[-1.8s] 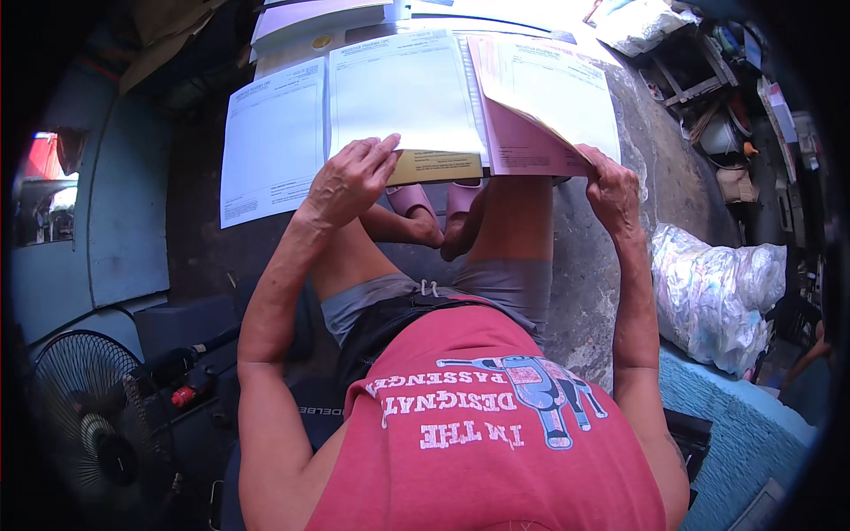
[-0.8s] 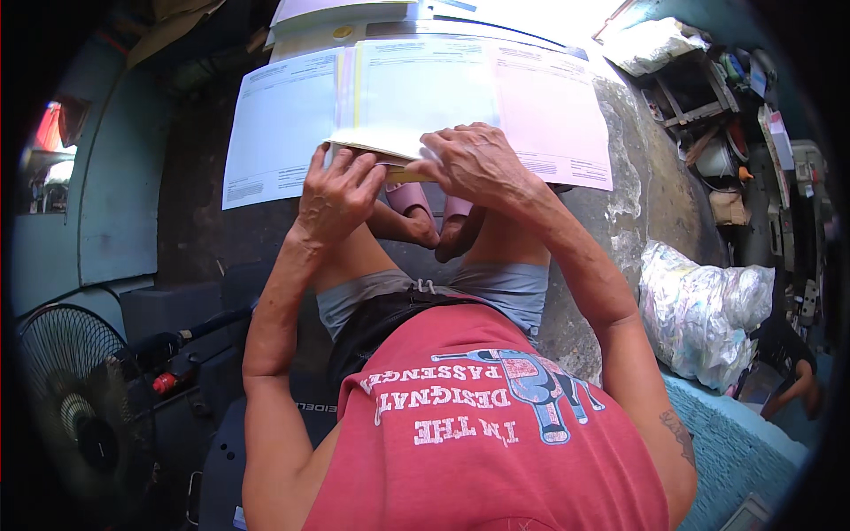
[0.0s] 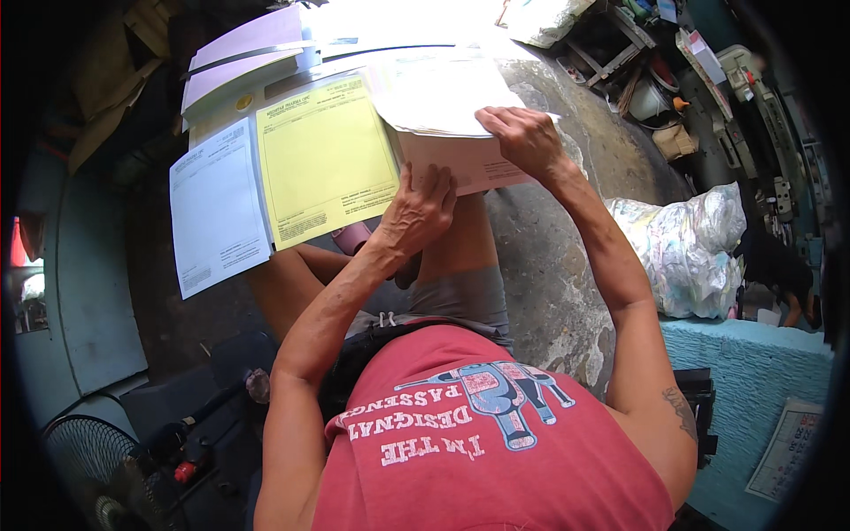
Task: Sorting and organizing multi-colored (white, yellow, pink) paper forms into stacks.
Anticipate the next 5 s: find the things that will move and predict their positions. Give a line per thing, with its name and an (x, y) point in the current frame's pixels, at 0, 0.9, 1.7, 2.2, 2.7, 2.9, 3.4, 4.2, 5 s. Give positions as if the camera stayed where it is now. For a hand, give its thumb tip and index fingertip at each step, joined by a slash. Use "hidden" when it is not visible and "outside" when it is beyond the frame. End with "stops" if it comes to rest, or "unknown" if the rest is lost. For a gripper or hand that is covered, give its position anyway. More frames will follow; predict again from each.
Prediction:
bundle of collated white, yellow and pink forms: (445, 96) (458, 116) (458, 110) (414, 72) (327, 145) (332, 136) (387, 119) (463, 119) (411, 78)
white paper form: (216, 206) (219, 215) (311, 139) (326, 156) hidden hidden hidden hidden hidden
left hand: (444, 202)/(448, 179) (224, 304)/(209, 282) (309, 214)/(327, 190) (323, 238)/(328, 224) (313, 238)/(314, 224) (317, 221)/(320, 205) (456, 207)/(456, 170) (440, 190)/(444, 178) (301, 117)/(301, 107)
right hand: (489, 123)/(478, 116) (520, 173)/(497, 160) (517, 165)/(502, 151) (463, 97)/(452, 86) (353, 204)/(358, 192) (359, 192)/(356, 181) (448, 118)/(428, 109) (511, 182)/(494, 165) (518, 36)/(505, 28)

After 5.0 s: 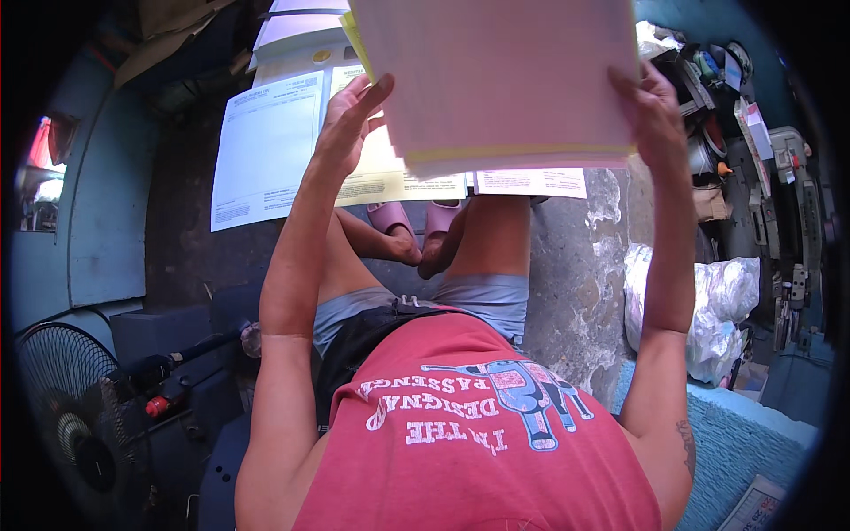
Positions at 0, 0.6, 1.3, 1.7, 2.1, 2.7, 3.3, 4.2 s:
bundle of collated white, yellow and pink forms: (505, 80) (441, 133) (440, 134) (446, 70) (429, 83) (434, 89) (419, 116) (404, 86)
left hand: (392, 84)/(385, 75) (386, 119)/(366, 105) (395, 123)/(387, 121) (321, 72)/(329, 68) (352, 92)/(338, 71) (350, 101)/(332, 82) (381, 111)/(370, 111) (317, 84)/(311, 43)
right hand: (611, 73)/(598, 61) (500, 128)/(517, 110) (492, 125)/(496, 126) (563, 83)/(554, 73) (509, 101)/(516, 86) (519, 108)/(528, 101) (469, 114)/(483, 102) (507, 87)/(513, 47)

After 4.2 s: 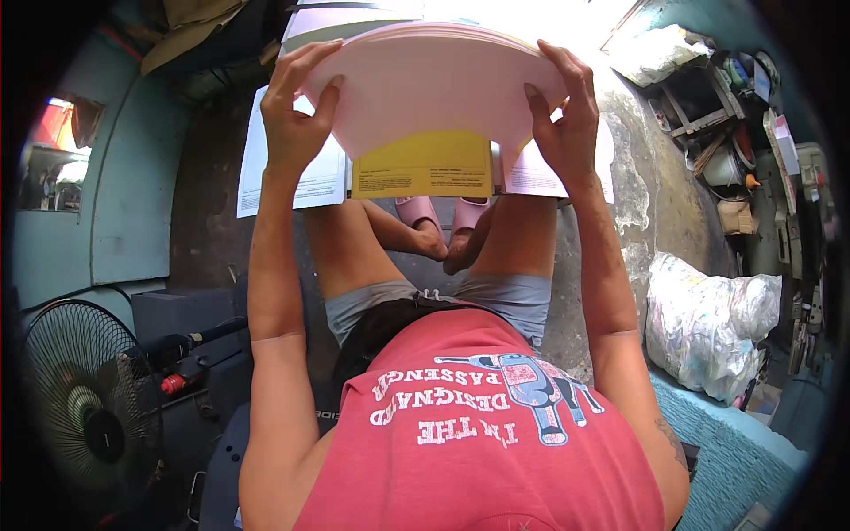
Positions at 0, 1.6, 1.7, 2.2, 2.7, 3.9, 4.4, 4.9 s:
bundle of collated white, yellow and pink forms: (432, 82) (432, 111) (423, 121) (420, 142) (435, 164) (436, 136) (428, 115) (435, 131)
left hand: (344, 78)/(337, 38) (374, 108)/(386, 108) (373, 108)/(381, 110) (385, 100)/(382, 106) (406, 103)/(390, 92) (367, 58)/(364, 53) (353, 58)/(342, 53) (342, 93)/(357, 107)
right hand: (535, 86)/(540, 46) (483, 129)/(486, 102) (481, 132)/(481, 101) (467, 128)/(454, 105) (461, 111)/(470, 81) (508, 66)/(517, 38) (483, 102)/(512, 73) (512, 126)/(500, 105)

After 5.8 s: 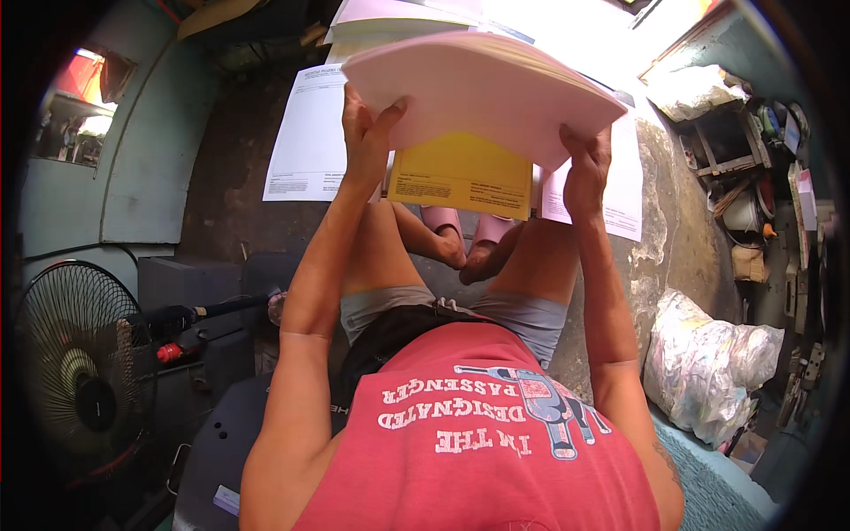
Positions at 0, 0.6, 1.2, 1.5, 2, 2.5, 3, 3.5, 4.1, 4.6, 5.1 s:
bundle of collated white, yellow and pink forms: (481, 93) (486, 53) (417, 2) (415, 0) (417, 3) (416, 2) (401, 14) stops
white paper form: (311, 135) (311, 135) (311, 135) (311, 135) (311, 135) (311, 135) (311, 135) (326, 148) (400, 115) (466, 140) (488, 123)
yellow paper form: (462, 175) (462, 175) (462, 175) (462, 175) (462, 175) (462, 175) (462, 175) (462, 175) (462, 175) (460, 206) (456, 144)
long thin metal ruler: hidden hidden hidden hidden hidden (558, 15) outside (458, 12) hidden hidden hidden
left hand: (404, 96)/(383, 69) (404, 52)/(392, 52) (361, 22)/outside (356, 26)/(348, 9) (356, 25)/(350, 15) (357, 23)/(351, 15) (335, 96)/(325, 66) (295, 221)/(297, 200) (414, 183)/(419, 162) (431, 228)/(439, 211) (542, 273)/(555, 248)
right hand: (573, 120)/(578, 108) (553, 93)/(556, 83) (471, 4)/(473, 6) (468, 1)/(472, 7) (475, 15)/(502, 7) (612, 49)/(618, 51) (494, 13)/(503, 6) (459, 70)/(462, 50) (463, 137)/(444, 126) (476, 204)/(478, 191) (523, 167)/(519, 150)

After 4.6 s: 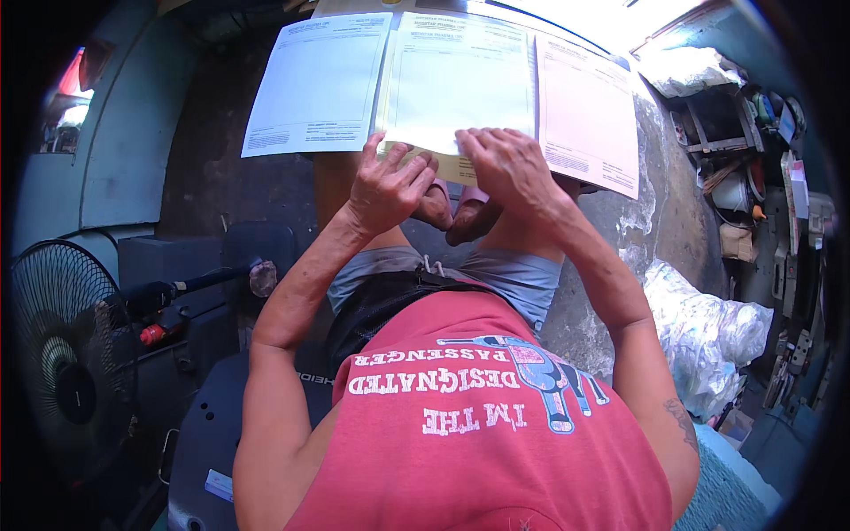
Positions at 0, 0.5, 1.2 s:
white paper form: (461, 82) (491, 62) (597, 127)
yellow paper form: (449, 159) (445, 94) (547, 149)
left hand: (420, 178)/(429, 160) (539, 225)/(553, 198) (553, 180)/(566, 163)
right hand: (469, 152)/(471, 139) (520, 113)/(517, 95) (604, 197)/(600, 178)

